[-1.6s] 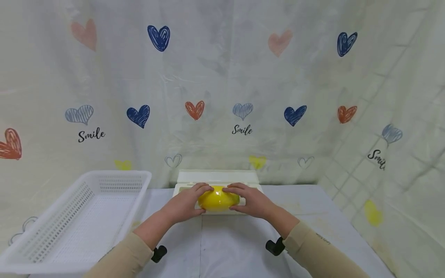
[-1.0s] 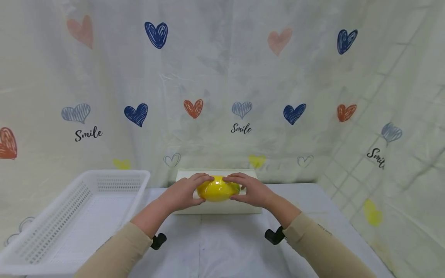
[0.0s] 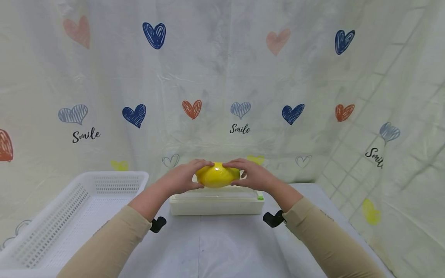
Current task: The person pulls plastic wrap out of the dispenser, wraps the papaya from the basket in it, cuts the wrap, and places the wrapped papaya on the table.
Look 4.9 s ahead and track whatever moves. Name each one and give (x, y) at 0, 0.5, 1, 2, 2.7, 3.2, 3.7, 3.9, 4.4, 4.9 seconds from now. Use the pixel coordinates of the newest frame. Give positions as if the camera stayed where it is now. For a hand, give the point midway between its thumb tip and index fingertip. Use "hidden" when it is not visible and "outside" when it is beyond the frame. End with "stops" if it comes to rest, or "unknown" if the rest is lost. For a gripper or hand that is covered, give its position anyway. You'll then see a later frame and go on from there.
yellow papaya: (218, 175) (218, 170) (218, 166) (218, 175) (218, 216) (218, 219) (217, 216) (218, 217) (218, 214) (219, 210)
clear plastic wrap sheet: (218, 177) (218, 173) (218, 170) (218, 179) (218, 211) (218, 215) (216, 213) (215, 214) (218, 210) (219, 208)
left hand: (214, 177) (216, 172) (215, 168) (215, 178) (215, 216) (215, 218) (212, 213) (210, 212) (215, 217) (215, 212)
right hand: (232, 176) (233, 170) (233, 166) (234, 176) (233, 213) (228, 221) (227, 221) (227, 220) (227, 215) (230, 212)

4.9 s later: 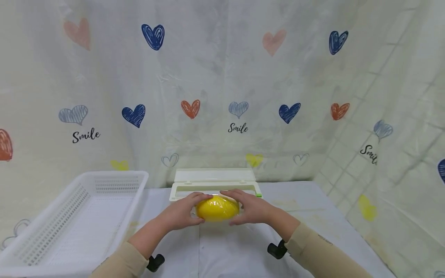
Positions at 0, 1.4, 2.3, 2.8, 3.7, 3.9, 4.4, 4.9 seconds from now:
yellow papaya: (218, 208) (218, 188) (217, 173) (218, 167) (218, 174) (219, 186) (218, 220) (217, 230)
clear plastic wrap sheet: (218, 205) (218, 188) (217, 176) (218, 170) (219, 177) (219, 186) (218, 216) (217, 224)
left hand: (215, 210) (214, 189) (214, 174) (214, 168) (214, 176) (215, 188) (215, 222) (213, 231)
right hand: (229, 209) (237, 190) (237, 175) (238, 169) (241, 173) (241, 184) (239, 218) (236, 231)

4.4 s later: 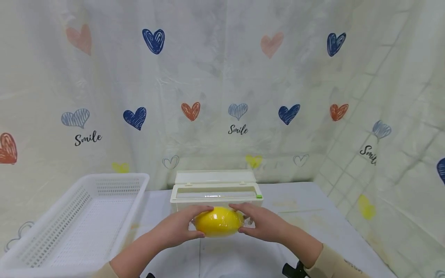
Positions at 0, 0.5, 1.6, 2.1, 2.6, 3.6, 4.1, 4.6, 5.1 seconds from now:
yellow papaya: (218, 221) (217, 231) (217, 230) (217, 230) (218, 235) stops
clear plastic wrap sheet: (218, 216) (217, 224) (217, 223) (220, 224) (226, 227) stops
left hand: (215, 223) (213, 232) (214, 231) (211, 222) (228, 200) (262, 200) stops
right hand: (239, 219) (236, 232) (238, 230) (251, 213) (262, 195) stops

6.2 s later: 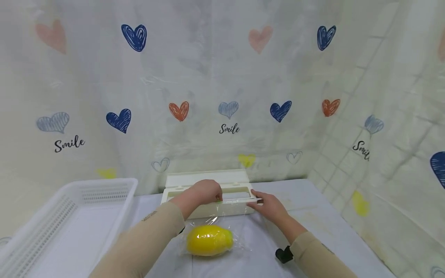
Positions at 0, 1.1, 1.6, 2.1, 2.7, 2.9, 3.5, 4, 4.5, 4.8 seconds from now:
green slide cutter: (218, 198) (212, 199) (212, 199) (211, 199) (182, 201) (178, 200) hidden hidden hidden hidden
left hand: (225, 202) (219, 203) (220, 204) (219, 204) (190, 204) (183, 204) (173, 208) (178, 208) (175, 209) (174, 209)

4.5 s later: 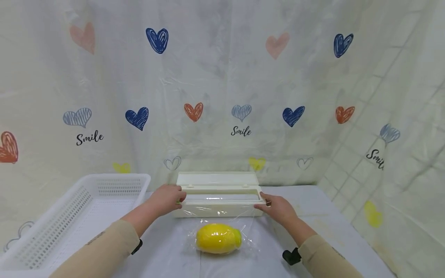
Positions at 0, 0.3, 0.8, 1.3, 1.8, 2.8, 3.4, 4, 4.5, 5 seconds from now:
left hand: (186, 206) (185, 206) (186, 207) (185, 210) (184, 220) (179, 238) (181, 242) (180, 236) (184, 230) (213, 237)
right hand: (264, 201) (264, 201) (263, 202) (264, 209) (266, 216) (269, 246) (265, 255) (269, 249) (266, 240) (232, 229)

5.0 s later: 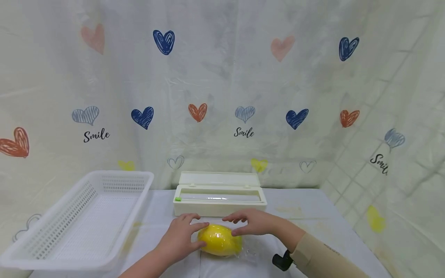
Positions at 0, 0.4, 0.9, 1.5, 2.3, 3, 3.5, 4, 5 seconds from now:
clear plastic wrap sheet: (222, 241) (222, 241) (223, 243) (224, 242) (219, 248) (217, 249) (217, 249) (219, 248) (219, 242)
left hand: (213, 236) (216, 237) (215, 231) (213, 243) (217, 240) (216, 255) outside (222, 275) (225, 258)
right hand: (233, 229) (229, 234) (231, 237) (231, 228) (229, 238) (233, 237) (242, 264) (239, 276) (236, 259)

